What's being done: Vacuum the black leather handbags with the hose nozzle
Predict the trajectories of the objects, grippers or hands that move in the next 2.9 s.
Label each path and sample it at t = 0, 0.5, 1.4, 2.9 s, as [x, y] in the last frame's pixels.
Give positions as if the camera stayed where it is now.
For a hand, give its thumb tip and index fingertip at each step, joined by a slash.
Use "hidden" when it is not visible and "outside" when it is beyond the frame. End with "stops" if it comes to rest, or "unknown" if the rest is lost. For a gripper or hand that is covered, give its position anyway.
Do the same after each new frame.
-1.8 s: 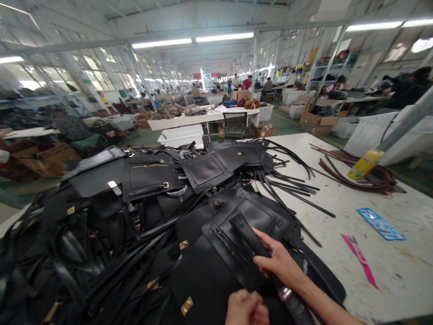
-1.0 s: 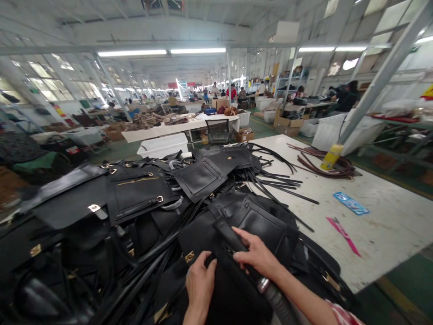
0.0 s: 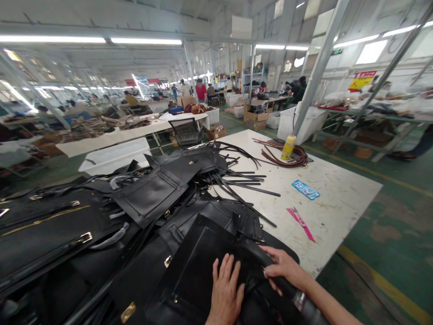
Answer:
black vacuum hose nozzle: [264, 260] [266, 267] [223, 231] [256, 232]
black leather handbag: [202, 271] [200, 268] [197, 274] [153, 246]
left hand: [241, 284]/[242, 263] [239, 285]/[240, 265] [227, 292]/[229, 277] [142, 289]/[166, 259]
right hand: [264, 272]/[253, 245] [273, 279]/[257, 252] [222, 241]/[214, 220] [253, 241]/[254, 220]

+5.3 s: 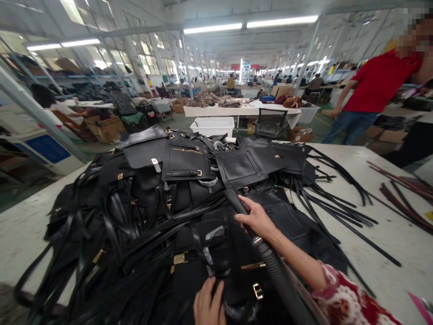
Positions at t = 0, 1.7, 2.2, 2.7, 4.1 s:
black vacuum hose nozzle: [240, 209] hidden [378, 296] [340, 278] outside
black leather handbag: hidden [235, 117] [241, 136] stops
black leather handbag: [284, 221] [284, 221] [283, 226] [292, 244] [284, 238]

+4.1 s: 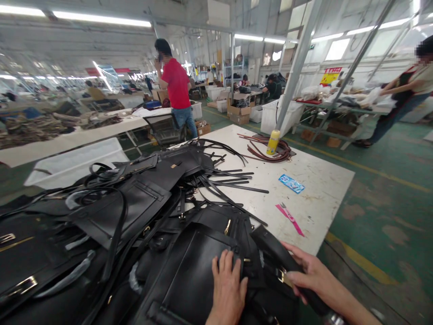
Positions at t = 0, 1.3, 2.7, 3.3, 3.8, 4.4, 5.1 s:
black vacuum hose nozzle: [280, 254] [275, 255] [218, 241] outside outside [183, 313] outside
black leather handbag: [193, 275] [193, 278] [193, 273] [177, 295] [179, 302] [185, 303] [179, 305]
left hand: [242, 278]/[242, 262] [237, 286]/[241, 268] [183, 226]/[185, 231] outside outside outside outside
right hand: [287, 275]/[276, 241] [278, 263]/[263, 240] [216, 250]/[210, 231] outside/[182, 315] outside outside/[177, 294] outside

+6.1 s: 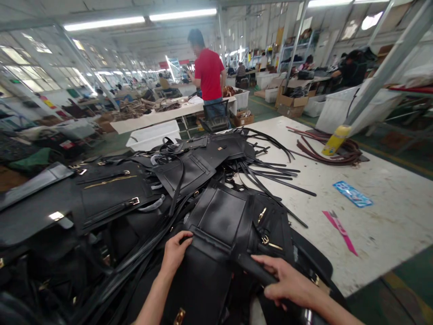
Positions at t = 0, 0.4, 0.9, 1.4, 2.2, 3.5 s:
black vacuum hose nozzle: [259, 272] [258, 270] [223, 253] [259, 224] [263, 283] [276, 276]
left hand: [192, 240]/[193, 236] [191, 241]/[192, 235] [192, 244]/[188, 233] [206, 253]/[202, 236] [232, 278]/[225, 262] [230, 256]/[235, 257]
right hand: [272, 296]/[252, 258] [265, 290]/[246, 257] [230, 273]/[218, 246] [259, 239]/[254, 215] [273, 311]/[253, 269] [302, 322]/[273, 265]

